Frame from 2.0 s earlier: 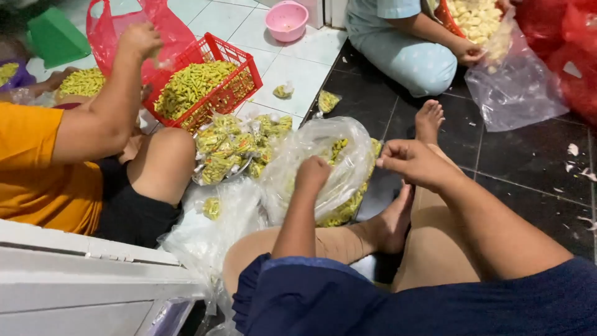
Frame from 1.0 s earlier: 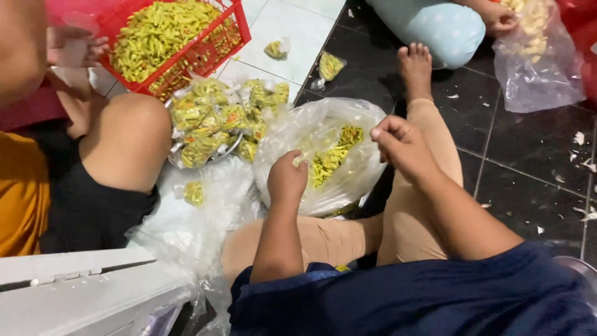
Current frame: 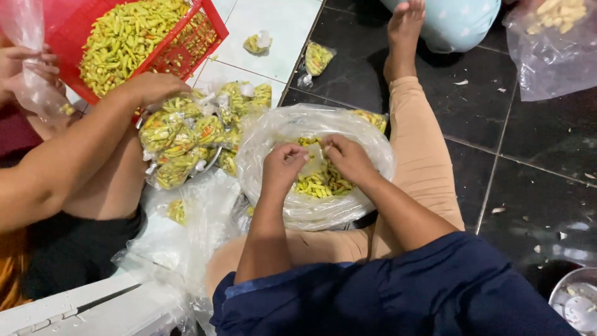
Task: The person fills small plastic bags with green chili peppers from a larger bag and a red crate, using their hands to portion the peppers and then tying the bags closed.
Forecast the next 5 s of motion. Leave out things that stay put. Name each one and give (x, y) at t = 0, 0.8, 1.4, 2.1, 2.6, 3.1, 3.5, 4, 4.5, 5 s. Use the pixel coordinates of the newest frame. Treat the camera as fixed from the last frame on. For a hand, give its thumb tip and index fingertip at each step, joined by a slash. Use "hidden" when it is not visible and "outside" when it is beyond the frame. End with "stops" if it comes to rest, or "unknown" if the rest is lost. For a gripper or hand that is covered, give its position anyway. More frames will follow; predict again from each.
small clear plastic chili bag: (312, 161) (308, 160) (318, 169) (332, 165) (328, 165) (320, 168) (321, 164) (320, 166) (332, 159) (340, 146)
handful of green chilies: hidden hidden hidden (327, 140) (319, 160) hidden hidden hidden hidden hidden
handful of green chilies: hidden hidden hidden hidden hidden hidden (331, 156) (312, 168) hidden hidden
left hand: (310, 158)/(304, 151) (303, 162)/(295, 153) (304, 155)/(304, 157) (312, 156)/(316, 155) (304, 150)/(308, 151) (294, 154)/(299, 158) (297, 151)/(301, 154) (294, 151)/(298, 154) (340, 186)/(327, 157) (335, 184)/(338, 170)
right hand: (327, 149)/(322, 144) (321, 156)/(325, 161) (340, 195)/(335, 187) (322, 145)/(325, 122) (331, 154)/(328, 141) (340, 197)/(340, 185) (331, 170)/(328, 154) (343, 167)/(328, 150) (327, 154)/(326, 153) (343, 163)/(341, 131)

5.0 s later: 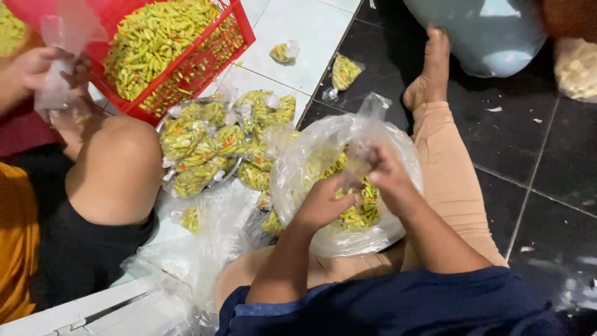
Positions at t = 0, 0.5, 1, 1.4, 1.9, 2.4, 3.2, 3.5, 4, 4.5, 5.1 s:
small clear plastic chili bag: (359, 161) (373, 209) (317, 168) (328, 186) (329, 185) (344, 192) (272, 120) (276, 139) stops
small clear plastic chili bag: (190, 220) (190, 220) (190, 220) (190, 220) (190, 220) (190, 220) (190, 220) (190, 220) (223, 175) (346, 156) (340, 152)
left hand: (358, 201)/(360, 187) (376, 229)/(373, 224) (295, 169)/(297, 169) (321, 182)/(323, 166) (326, 176)/(329, 175) (350, 189)/(351, 204) (233, 160)/(232, 160) (222, 180)/(217, 185) (225, 173)/(230, 176) (353, 182)/(356, 175) (334, 160)/(337, 159)
right hand: (370, 181)/(369, 147) (417, 134)/(399, 151) (334, 205)/(332, 200) (340, 198)/(338, 191) (337, 181)/(345, 179) (355, 182)/(357, 183) (300, 115)/(304, 84) (354, 185)/(351, 177) (376, 183)/(372, 179) (361, 174)/(362, 169) (357, 173)/(364, 156)

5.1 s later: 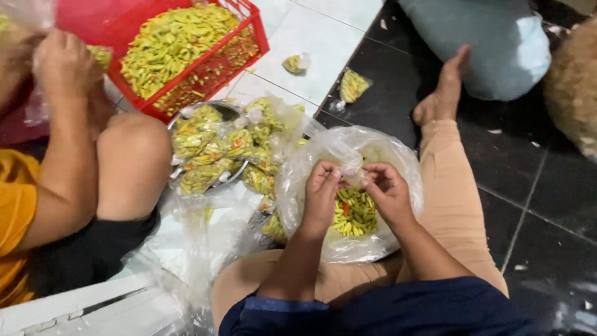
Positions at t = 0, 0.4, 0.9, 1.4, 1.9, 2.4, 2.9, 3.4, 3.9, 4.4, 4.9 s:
small clear plastic chili bag: (343, 163) (338, 173) (381, 190) (359, 193) (359, 191) (358, 194) (361, 193) (369, 201) (363, 201) (354, 197) (362, 198)
left hand: (337, 170)/(339, 170) (332, 179)/(334, 182) (370, 203)/(369, 203) (346, 201)/(338, 213) (347, 197)/(346, 199) (349, 194)/(348, 195) (365, 209)/(362, 183) (364, 220)/(368, 189) (357, 214)/(366, 193) (337, 200)/(341, 183) (348, 204)/(349, 184)
right hand: (359, 184)/(365, 168) (356, 186)/(358, 185) (390, 190)/(389, 197) (380, 191)/(374, 194) (374, 183)/(371, 179) (370, 189)/(368, 185) (372, 199)/(379, 207) (368, 209)/(379, 214) (367, 212)/(376, 217) (366, 217)/(375, 221) (371, 213)/(370, 200)

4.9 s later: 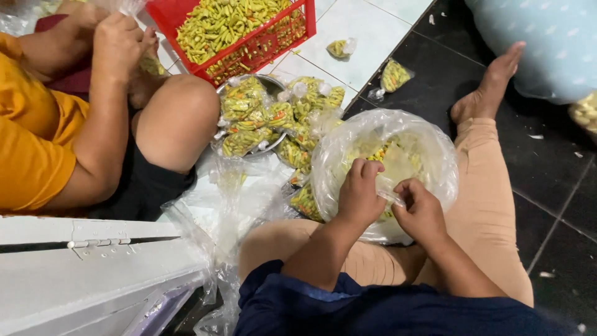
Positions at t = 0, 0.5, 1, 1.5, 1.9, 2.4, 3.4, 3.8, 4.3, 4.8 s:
small clear plastic chili bag: (317, 128) (317, 128) (317, 128) (317, 128) (317, 128) (314, 120) (309, 138) stops
small clear plastic chili bag: (392, 187) (384, 189) (394, 188) (369, 166) (389, 198) (385, 190) (361, 162) (353, 160) (354, 162) (375, 173)
handful of green chilies: hidden hidden hidden hidden hidden hidden hidden hidden (409, 199) (432, 182)
left hand: (376, 192)/(380, 172) (375, 199)/(380, 177) (400, 205)/(398, 173) (386, 181)/(369, 150) (389, 199)/(388, 187) (383, 196)/(388, 183) (387, 177)/(369, 158) (380, 169)/(363, 149) (377, 169)/(359, 156) (392, 185)/(380, 166)
right hand: (396, 205)/(397, 193) (395, 196)/(395, 194) (399, 180)/(402, 184) (371, 205)/(375, 192) (350, 136)/(349, 131) (331, 109)/(332, 110) (379, 200)/(386, 168) (369, 220)/(366, 200) (407, 192)/(406, 185) (450, 169)/(432, 161)

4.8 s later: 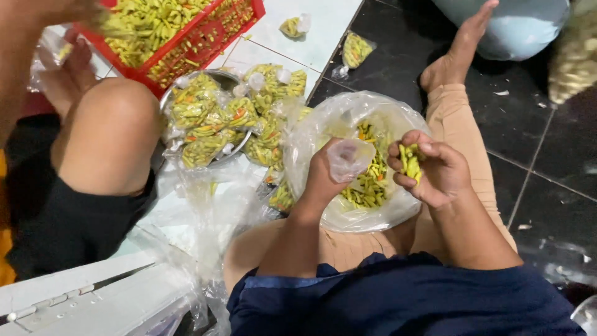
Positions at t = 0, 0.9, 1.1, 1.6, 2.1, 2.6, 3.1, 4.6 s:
small clear plastic chili bag: (350, 160) (338, 151) (342, 154) (337, 150) (343, 152) (373, 167) (366, 158) (367, 168)
handful of green chilies: (409, 162) (339, 145) (342, 148) (336, 144) (343, 146) hidden hidden hidden
handful of green chilies: hidden hidden hidden hidden (408, 163) (402, 140) (368, 151) hidden
left hand: (368, 170)/(354, 152) (363, 163)/(342, 139) (365, 163)/(342, 137) (359, 159)/(333, 133) (362, 161)/(340, 135) (389, 184)/(375, 152) (384, 176)/(360, 138) (356, 159)/(352, 159)
right hand: (426, 146)/(407, 140) (407, 129)/(400, 121) (352, 193)/(354, 166) (348, 208)/(347, 188) (416, 147)/(405, 137) (403, 133)/(404, 118) (394, 153)/(391, 151) (384, 141)/(386, 135)

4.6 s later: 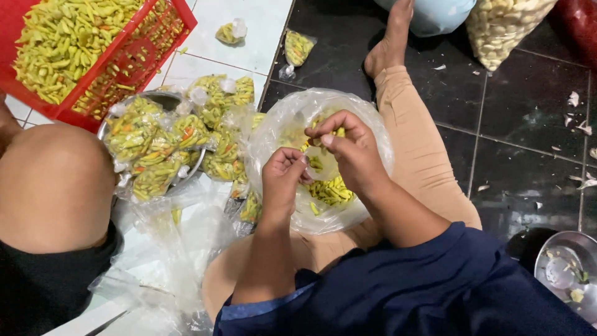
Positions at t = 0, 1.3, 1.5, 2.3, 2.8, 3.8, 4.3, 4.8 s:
small clear plastic chili bag: (319, 164) (319, 156) (322, 162) (321, 163) (344, 174) (335, 163) (285, 154) (303, 165)
handful of green chilies: hidden (363, 149) (342, 134) hidden hidden hidden hidden hidden
left hand: (306, 158)/(303, 158) (302, 154)/(299, 155) (308, 155)/(304, 156) (306, 166)/(302, 162) (338, 207)/(343, 198) (321, 180)/(320, 185) (254, 148)/(256, 152) (289, 161)/(294, 153)
right hand: (323, 138)/(325, 131) (361, 138)/(367, 124) (342, 135)/(348, 120) (311, 169)/(312, 151) (364, 114)/(365, 102) (365, 119)/(352, 128) (299, 187)/(298, 185) (308, 181)/(313, 136)

